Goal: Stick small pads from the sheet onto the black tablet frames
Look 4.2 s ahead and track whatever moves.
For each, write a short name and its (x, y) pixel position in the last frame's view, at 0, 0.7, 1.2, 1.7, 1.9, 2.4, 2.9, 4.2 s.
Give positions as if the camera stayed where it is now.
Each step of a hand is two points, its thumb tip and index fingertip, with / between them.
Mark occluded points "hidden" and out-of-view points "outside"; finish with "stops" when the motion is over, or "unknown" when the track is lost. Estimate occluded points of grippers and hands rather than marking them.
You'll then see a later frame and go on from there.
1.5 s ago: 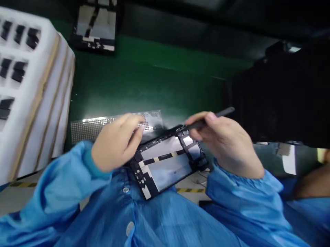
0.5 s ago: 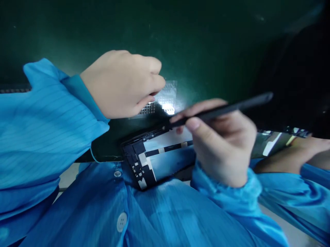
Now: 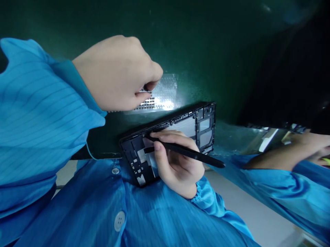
black tweezers: (186, 151) (195, 81) (202, 143) (229, 123) (197, 81) (214, 80) (243, 126) (264, 119)
clear sheet of small pads: (139, 99) (134, 104) (139, 103) (139, 104) (136, 105) (138, 104) (140, 101) (140, 101)
left hand: (143, 89)/(141, 88) (145, 91)/(141, 94) (143, 91)/(139, 92) (144, 91)/(138, 92) (144, 91)/(139, 93) (148, 92)/(141, 94) (159, 90)/(135, 91) (167, 87)/(137, 93)
right hand: (156, 145)/(159, 139) (159, 99)/(161, 91) (172, 137)/(177, 132) (171, 122)/(175, 112) (161, 100)/(166, 91) (179, 98)/(181, 94) (205, 119)/(209, 115) (222, 111)/(222, 112)

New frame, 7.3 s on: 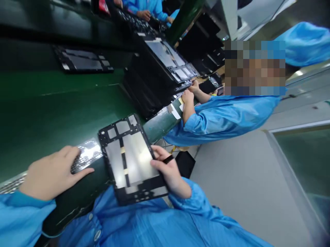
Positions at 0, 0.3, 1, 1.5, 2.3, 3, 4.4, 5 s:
black tweezers: (168, 159) hidden hidden hidden (74, 131) (97, 154) (89, 137) (96, 146)
clear sheet of small pads: (77, 159) outside (17, 192) (33, 188) (73, 164) (79, 158) (78, 163) (79, 162)
black tablet frame: (133, 160) (84, 144) outside outside outside hidden hidden hidden
black tablet frame: (84, 60) (84, 60) (69, 66) (87, 123) (103, 176) stops
left hand: (89, 162)/(78, 159) (88, 165)/(82, 159) (85, 160)/(80, 156) (17, 134)/(42, 133) (70, 156)/(73, 157) (71, 156)/(74, 153) stops

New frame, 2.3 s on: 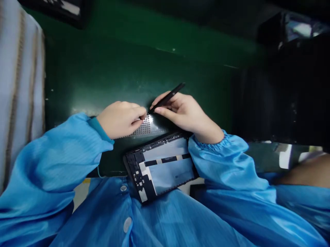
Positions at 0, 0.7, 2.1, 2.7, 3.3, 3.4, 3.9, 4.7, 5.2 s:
black tweezers: (167, 98) (186, 146) (186, 117) (188, 135) (169, 106) (183, 107) (217, 144) (168, 106) (223, 139)
clear sheet of small pads: (137, 128) (144, 126) (141, 129) (142, 129) (139, 131) (140, 130) (140, 128) (138, 131) (141, 128)
left hand: (140, 119)/(140, 121) (142, 120)/(141, 118) (140, 120)/(143, 120) (141, 119)/(143, 119) (142, 120)/(143, 121) (142, 120)/(143, 120) (146, 121)/(141, 119) (142, 120)/(141, 120) (150, 122)/(141, 119)
right hand: (152, 109)/(151, 105) (166, 143)/(166, 138) (160, 128)/(163, 123) (158, 137)/(159, 131) (152, 120)/(154, 117) (165, 122)/(166, 118) (188, 139)/(190, 136) (151, 121)/(152, 117) (197, 137)/(198, 135)

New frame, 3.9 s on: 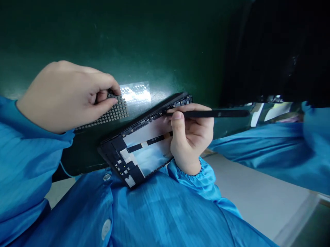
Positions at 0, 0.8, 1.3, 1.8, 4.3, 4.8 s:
black tweezers: (209, 114) (143, 64) (217, 106) (213, 83) hidden hidden
clear sheet of small pads: (113, 108) (112, 113) (113, 108) (113, 110) (54, 121) (60, 114)
left hand: (116, 97)/(112, 96) (112, 96)/(113, 98) (119, 96)/(112, 95) (120, 92)/(112, 93) (114, 111)/(104, 108) (115, 105)/(108, 103)
right hand: (174, 113)/(177, 109) (118, 94)/(123, 89) (184, 108)/(186, 106) (161, 100)/(162, 93) unknown

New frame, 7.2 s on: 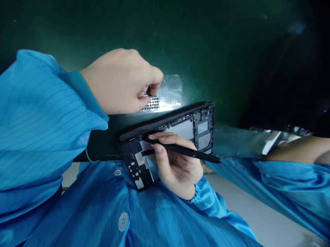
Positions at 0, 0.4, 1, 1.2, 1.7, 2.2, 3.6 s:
black tweezers: (183, 150) (210, 74) (216, 82) (200, 143) (213, 141) (205, 75) (206, 79)
left hand: (142, 93)/(144, 93) (142, 94)/(146, 92) (144, 93)/(147, 93) (142, 93)/(145, 92) (142, 93)/(147, 92) (146, 91)/(144, 93) (151, 94)/(144, 94)
right hand: (154, 148)/(157, 143) (172, 97)/(174, 90) (178, 100)/(181, 97) (175, 137)/(178, 135) (167, 132)/(171, 125) (170, 96)/(170, 89) (173, 100)/(173, 93)

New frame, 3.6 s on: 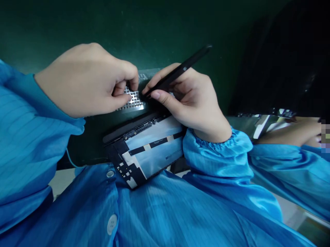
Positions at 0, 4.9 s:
clear sheet of small pads: (129, 102) (119, 97)
left hand: (130, 93)/(125, 93) (133, 96)/(128, 86)

